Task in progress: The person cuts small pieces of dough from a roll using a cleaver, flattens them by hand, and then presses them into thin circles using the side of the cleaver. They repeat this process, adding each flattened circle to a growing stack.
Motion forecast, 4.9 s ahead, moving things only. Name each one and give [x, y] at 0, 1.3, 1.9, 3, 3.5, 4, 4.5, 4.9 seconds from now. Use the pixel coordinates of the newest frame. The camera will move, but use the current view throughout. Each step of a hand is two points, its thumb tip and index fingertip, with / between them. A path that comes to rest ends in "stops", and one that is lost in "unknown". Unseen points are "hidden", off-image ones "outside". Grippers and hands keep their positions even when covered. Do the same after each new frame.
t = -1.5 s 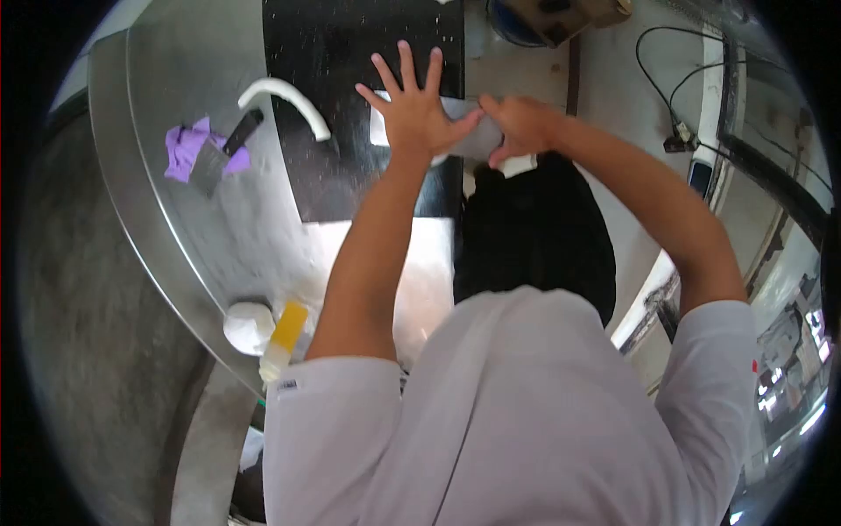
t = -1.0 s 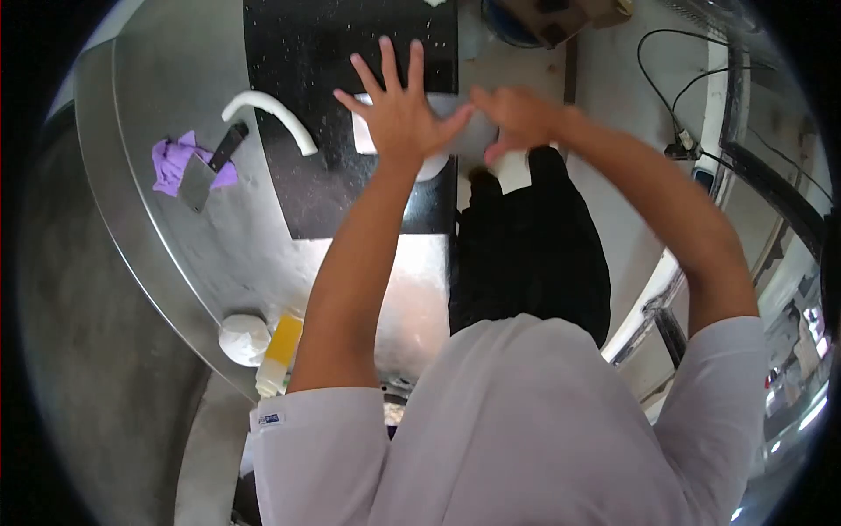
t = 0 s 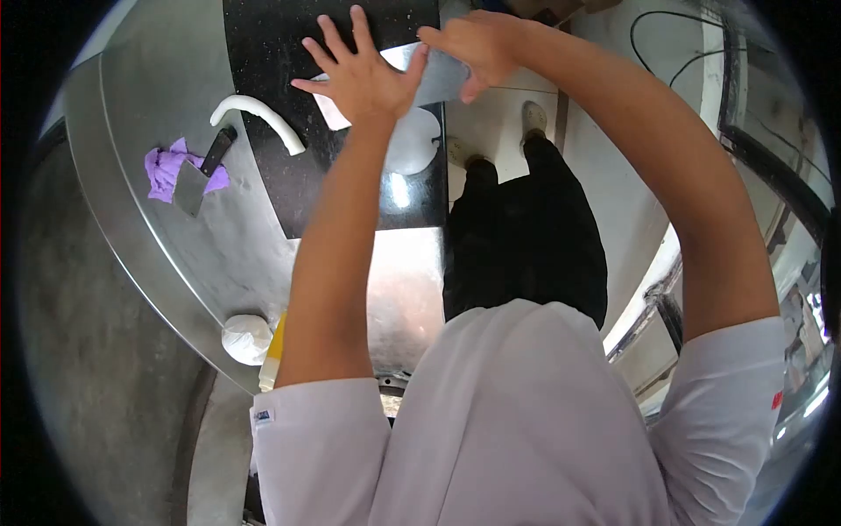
steel cleaver with green handle: [427, 74] [419, 19] [534, 175] [435, 105] [399, 165] [387, 224] [346, 153] [307, 130]
white dough piece: [410, 141] [410, 141] [393, 164] [350, 274] hidden hidden hidden hidden
left hand: [423, 51]/[353, 7] [402, 36]/outside [398, 113]/[406, 103] [361, 262]/[350, 272] [348, 371]/[346, 375] [328, 407]/[334, 400] [333, 288]/[320, 288] [294, 170]/[280, 159]
right hand: [464, 95]/[430, 44] [426, 45]/[426, 5] [548, 212]/[561, 192] [481, 124]/[470, 103] [441, 173]/[439, 158] [423, 238]/[426, 225] [382, 162]/[375, 135] [343, 106]/[333, 92]

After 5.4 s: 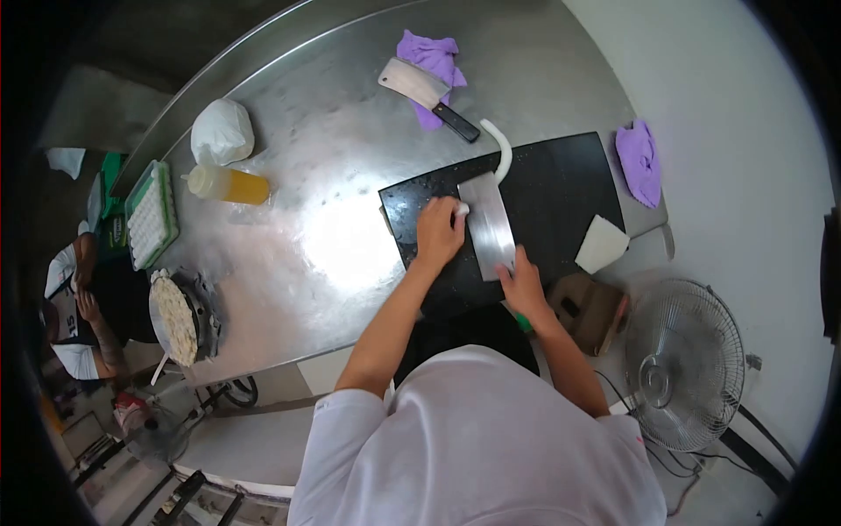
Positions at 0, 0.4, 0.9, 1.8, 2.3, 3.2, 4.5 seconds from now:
steel cleaver with green handle: [490, 233] [518, 285] [524, 357] [621, 280] [603, 262] [502, 330] [481, 299]
white dough piece: [461, 209] [437, 281] [479, 283] hidden hidden [489, 284] [489, 284]
left hand: [461, 211]/[457, 206] [433, 280]/[438, 277] [479, 270]/[502, 247] [520, 299]/[531, 252] [524, 310]/[540, 270] [528, 227]/[513, 193] [495, 312]/[543, 284]
right hand: [500, 261]/[510, 249] [511, 309]/[520, 304] [500, 376]/[504, 381] [611, 286]/[609, 281] [594, 269]/[589, 279] [486, 352]/[496, 351] [457, 317]/[490, 314]

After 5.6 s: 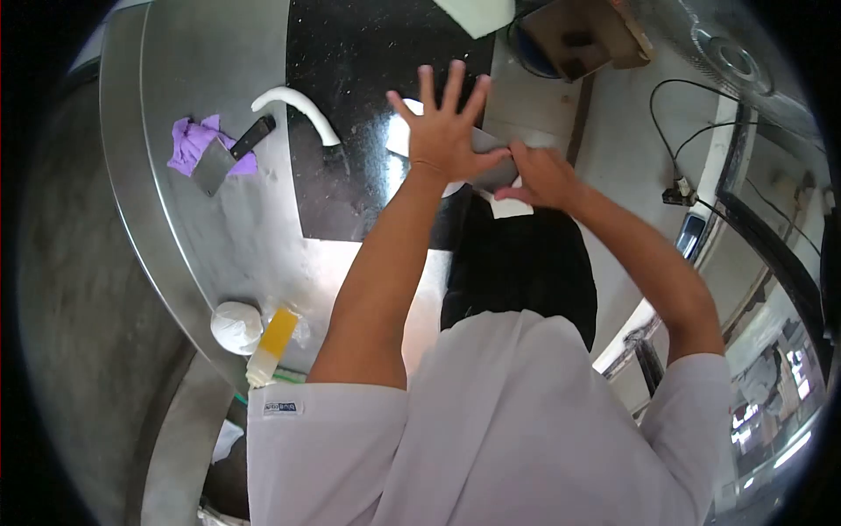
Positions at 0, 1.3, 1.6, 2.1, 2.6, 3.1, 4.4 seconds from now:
steel cleaver with green handle: [476, 155] [475, 120] [476, 130] [474, 106] [461, 79] [504, 253] [406, 131]
white dough piece: [451, 188] [451, 188] [451, 188] [451, 188] [451, 188] [434, 172] [319, 221]
left hand: [504, 152]/[490, 81] [485, 96]/[447, 38] [489, 114]/[452, 49] [497, 86]/[449, 17] [454, 68]/outside [435, 145]/[449, 139] [309, 245]/[290, 240]
right hand: [501, 196]/[512, 151] [496, 145]/[487, 93] [505, 163]/[501, 111] [496, 141]/[475, 94] [477, 96]/[478, 63] [523, 284]/[538, 258] [455, 148]/[456, 122]

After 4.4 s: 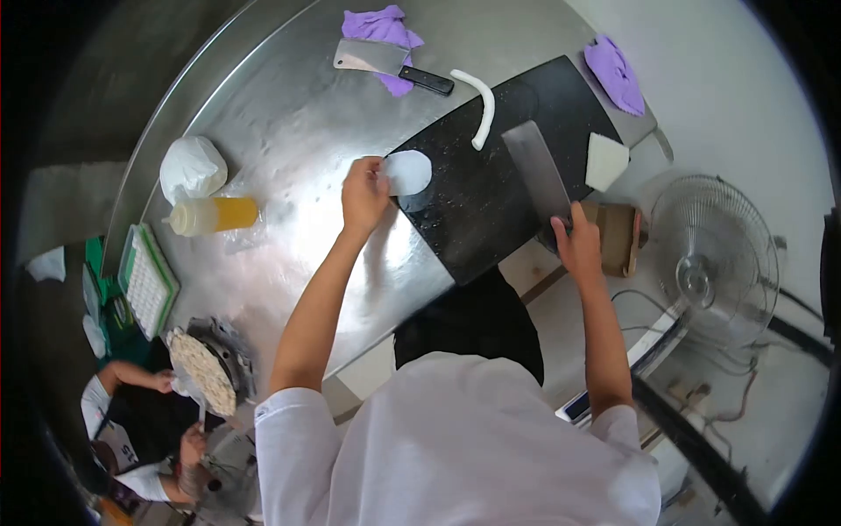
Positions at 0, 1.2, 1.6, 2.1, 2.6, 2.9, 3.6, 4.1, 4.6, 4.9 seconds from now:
steel cleaver with green handle: [541, 187] [509, 174] [567, 241] [586, 251] [600, 223] [554, 198] [578, 274] [668, 203] [632, 172] [617, 206]
white dough piece: hidden [471, 225] [487, 225] [491, 223] [493, 219] [495, 216] [506, 233] hidden hidden hidden
left hand: [385, 176]/[379, 157] [469, 216]/[467, 209] [482, 222]/[488, 194] [511, 199]/[516, 186] [529, 183]/[515, 144] [481, 210]/[488, 188] [503, 230]/[509, 197] [551, 237]/[549, 196] [547, 247]/[546, 210] [558, 228]/[557, 197]
right hand: [557, 218]/[569, 208] [515, 211]/[524, 193] [556, 272]/[566, 271] [573, 277]/[580, 272] [591, 247]/[596, 239] [553, 224]/[567, 219] [559, 293]/[569, 296] [653, 218]/[649, 210] [625, 181]/[617, 188] [611, 221]/[613, 233]

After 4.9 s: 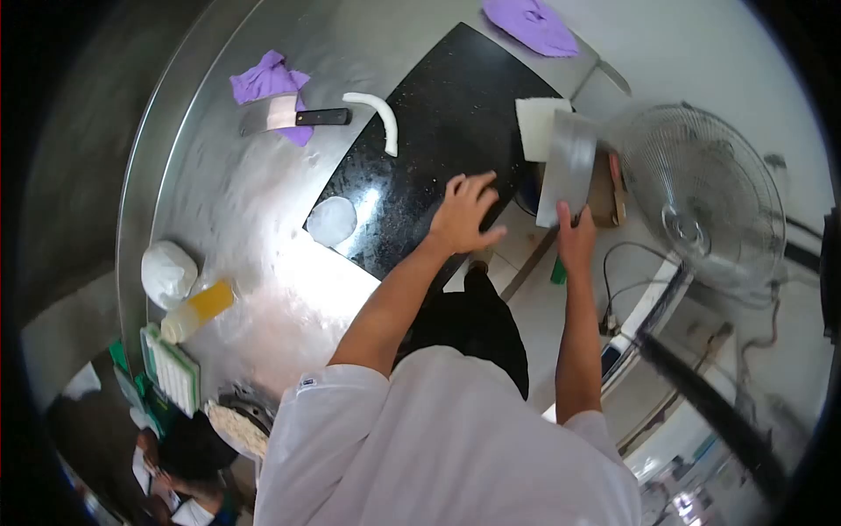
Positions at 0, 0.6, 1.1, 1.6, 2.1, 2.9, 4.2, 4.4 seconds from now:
steel cleaver with green handle: [566, 176] [476, 257] [461, 238] [467, 222] [463, 232] [462, 257] [482, 245] [492, 211]
left hand: [501, 224]/[491, 190] [444, 167]/[410, 132] [477, 220]/[469, 162] [484, 210]/[492, 149] [481, 227]/[498, 171] [485, 264]/[517, 217] [502, 241]/[512, 186] [514, 210]/[513, 153]
right hand: [561, 198]/[570, 207] [478, 296]/[493, 279] [470, 264]/[491, 235] [464, 256]/[491, 225] [464, 268]/[488, 239] [458, 291]/[485, 267] [487, 275]/[501, 234] [503, 242]/[518, 203]

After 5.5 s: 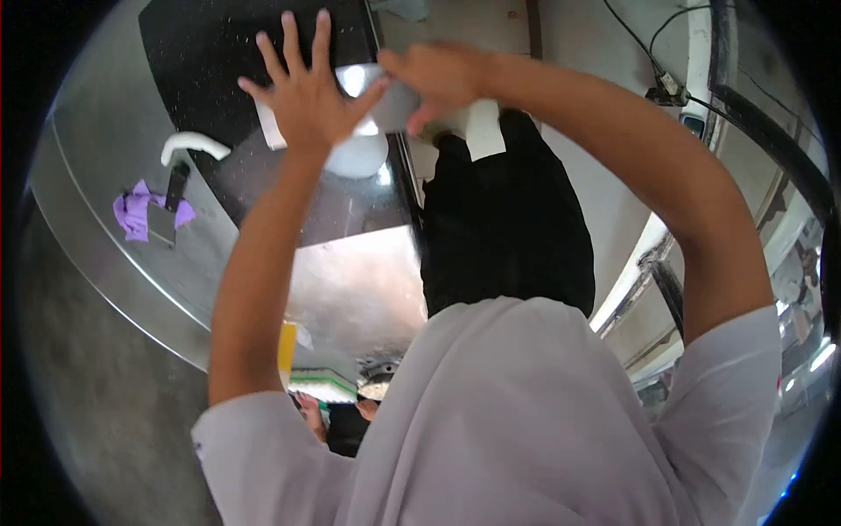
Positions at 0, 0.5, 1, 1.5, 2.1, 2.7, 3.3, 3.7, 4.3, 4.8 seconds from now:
steel cleaver with green handle: [363, 97] [342, 95] [343, 33] [477, 154] [404, 196] [393, 182] [340, 125] [297, 86] [284, 212] [255, 159]
white dough piece: [272, 238] [272, 238] [272, 238] [272, 238] [272, 238] [272, 238] [267, 223] [253, 254] [314, 434] hidden
white dough piece: [356, 154] [356, 154] [356, 154] [358, 141] [340, 182] [269, 213] [271, 200] [260, 225] [310, 411] hidden
left hand: [373, 74]/[317, 11] [364, 70]/[335, 5] [326, 14]/outside [333, 109]/[347, 97] [302, 174]/[310, 156] [251, 240]/[234, 235] [271, 225]/[277, 239] [253, 247]/[257, 252] [328, 438]/[324, 433] [330, 391]/[332, 396]
right hand: [414, 128]/[386, 67] [384, 140]/[379, 77] [354, 37]/outside [497, 199]/[507, 162] [442, 218]/[439, 171] [432, 213]/[441, 184] [397, 147]/[389, 121] [346, 85]/[345, 60] [323, 216]/[326, 196] [302, 169]/[278, 140]

